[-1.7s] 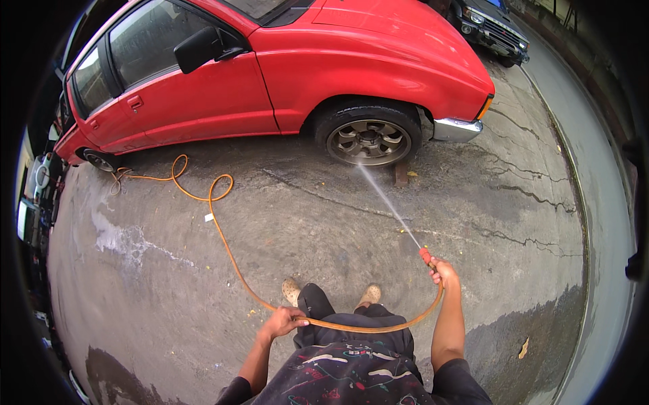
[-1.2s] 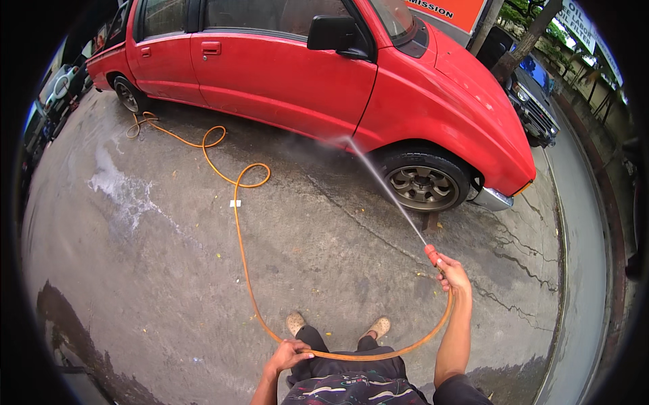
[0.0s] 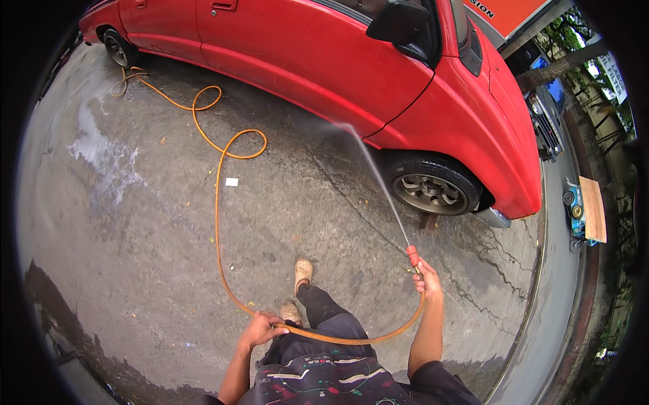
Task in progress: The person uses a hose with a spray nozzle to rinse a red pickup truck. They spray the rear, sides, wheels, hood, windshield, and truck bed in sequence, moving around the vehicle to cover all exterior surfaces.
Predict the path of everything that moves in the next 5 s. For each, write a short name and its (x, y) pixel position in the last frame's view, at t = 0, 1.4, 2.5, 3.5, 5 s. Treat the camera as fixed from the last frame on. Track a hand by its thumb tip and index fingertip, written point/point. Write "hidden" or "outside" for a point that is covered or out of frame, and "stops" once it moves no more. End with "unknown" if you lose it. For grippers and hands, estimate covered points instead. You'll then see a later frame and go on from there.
red spray nozzle: (414, 257) (358, 250) (278, 162) (236, 131) (139, 113)
orange hose: (319, 337) (227, 326) (179, 277) (143, 244) (120, 235)
left hand: (289, 332)/(284, 326) (191, 310)/(191, 303) (162, 278)/(163, 274) (129, 242)/(134, 240) (97, 271)/(99, 275)
right hand: (420, 262)/(418, 257) (361, 258)/(365, 252) (278, 167)/(289, 165) (231, 131)/(246, 131) (132, 121)/(145, 99)

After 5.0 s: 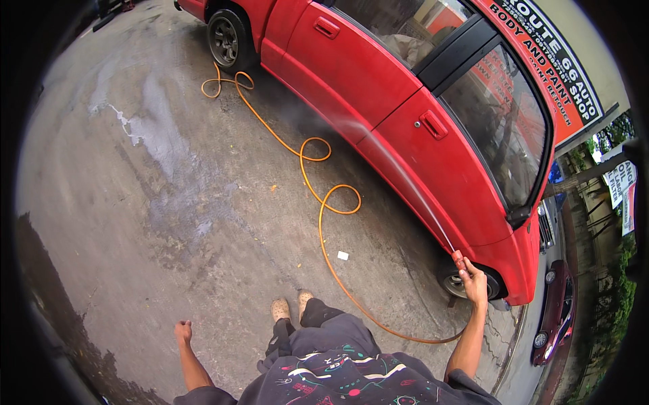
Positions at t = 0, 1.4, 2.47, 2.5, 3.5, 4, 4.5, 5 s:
red spray nozzle: (459, 261) (386, 161) (285, 252) (274, 250) hidden hidden hidden hidden
orange hose: (390, 331) (291, 177) (165, 229) (160, 226) (48, 127) hidden hidden hidden
left hand: (191, 321)/(188, 324) (216, 226)/(214, 230) (169, 212)/(169, 213) (169, 212)/(170, 213) (130, 202)/(140, 197) (73, 131)/(82, 117) (77, 63)/(86, 57) (120, 16)/(128, 15)
right hand: (464, 270)/(468, 257) (386, 169)/(394, 160) (265, 268)/(296, 270) (252, 265)/(283, 267) unknown

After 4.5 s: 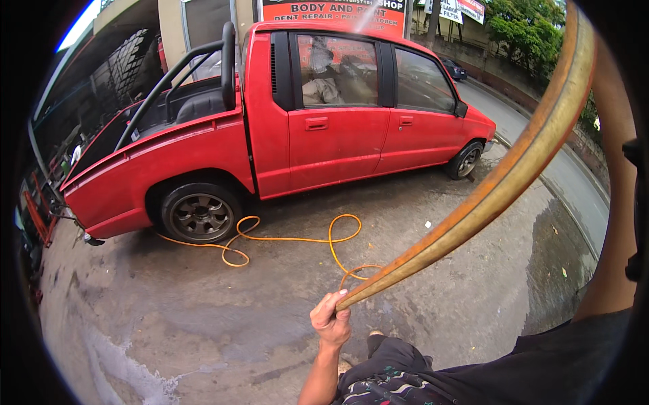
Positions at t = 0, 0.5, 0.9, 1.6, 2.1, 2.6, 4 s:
orange hose: (406, 265) (215, 173) (195, 91) (188, 79) (152, 81) (172, 69) (145, 57)
left hand: (350, 308)/(343, 291) (234, 238)/(235, 232) (212, 146)/(215, 146) (202, 116)/(204, 103) (176, 146)/(182, 125) (172, 170)/(185, 145) (175, 219)/(184, 192)

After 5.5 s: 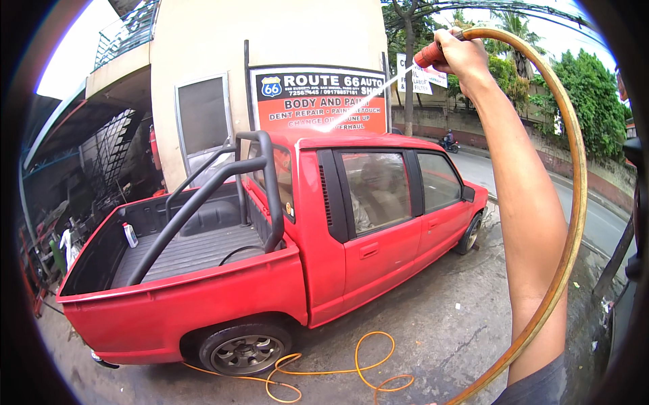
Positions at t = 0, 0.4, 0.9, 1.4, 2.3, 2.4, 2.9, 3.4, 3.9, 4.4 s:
red spray nozzle: (429, 56) (476, 76) (527, 99) (537, 115) (517, 96) (509, 96) (543, 127) (559, 153) (558, 180) (519, 273)
orange hose: (527, 334) (520, 340) (529, 358) (536, 359) (539, 358) (534, 356) (530, 367) (529, 377) outside (595, 369)
left hand: outside/(431, 404) outside/(428, 404) outside outside outside outside outside outside outside outside
right hand: (434, 37)/(433, 43) (481, 56)/(476, 69) (533, 84)/(527, 96) (546, 101)/(537, 109) (527, 80)/(518, 91) (518, 79)/(513, 89) (550, 114)/(545, 122) (566, 142)/(563, 148) (570, 170)/(566, 171) (547, 263)/(539, 266)

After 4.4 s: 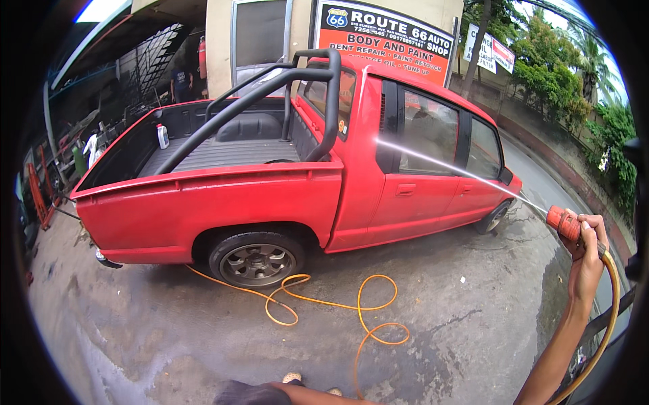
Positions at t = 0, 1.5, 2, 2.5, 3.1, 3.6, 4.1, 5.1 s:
red spray nozzle: (564, 222) (279, 126) (281, 120) (284, 130) (281, 137) (260, 150) (264, 152) (271, 154)
orange hose: (593, 359) (263, 242) (266, 222) (265, 229) (220, 230) (197, 219) (205, 214) (268, 165)
left hand: outside (239, 309)/(250, 306) (246, 292)/(254, 292) (246, 297)/(258, 295) (192, 281)/(192, 285) (185, 282)/(185, 285) (191, 269)/(191, 272) (185, 278)/(185, 282)
right hand: (586, 221)/(579, 223) (282, 118)/(282, 122) (286, 116)/(285, 117) (289, 125)/(289, 126) (283, 132)/(284, 134) (261, 145)/(262, 147) (266, 149)/(267, 150) (275, 149)/(277, 151)

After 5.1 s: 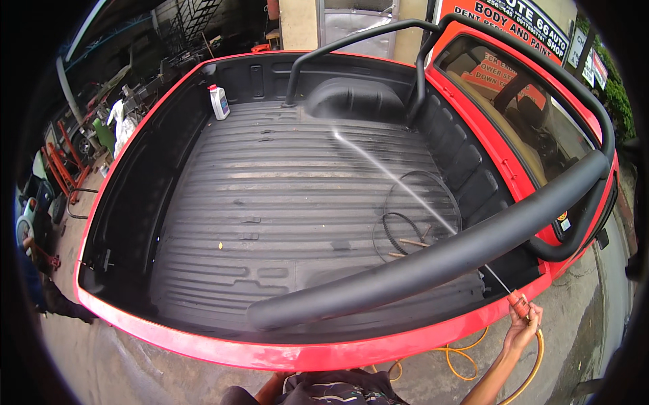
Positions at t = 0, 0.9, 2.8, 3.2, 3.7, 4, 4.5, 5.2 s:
red spray nozzle: (519, 305) (475, 296) (500, 304) (476, 305) (482, 290) hidden hidden hidden
orange hose: (533, 373) (518, 343) (525, 347) (521, 344) (538, 304) (520, 288) (553, 278) (556, 265)
left hand: (294, 365)/(292, 366) (302, 363)/(301, 364) (306, 363)/(305, 364) (307, 363)/(306, 364) (306, 374)/(307, 375) (308, 375)/(308, 376) (305, 377)/(306, 378) (300, 376)/(301, 377)
right hand: (533, 309)/(531, 308) (497, 296)/(493, 293) (518, 308)/(514, 302) (497, 309)/(493, 304) (501, 280)/(497, 277) (487, 272)/(480, 263) (512, 253)/(501, 250) (520, 245)/(508, 243)

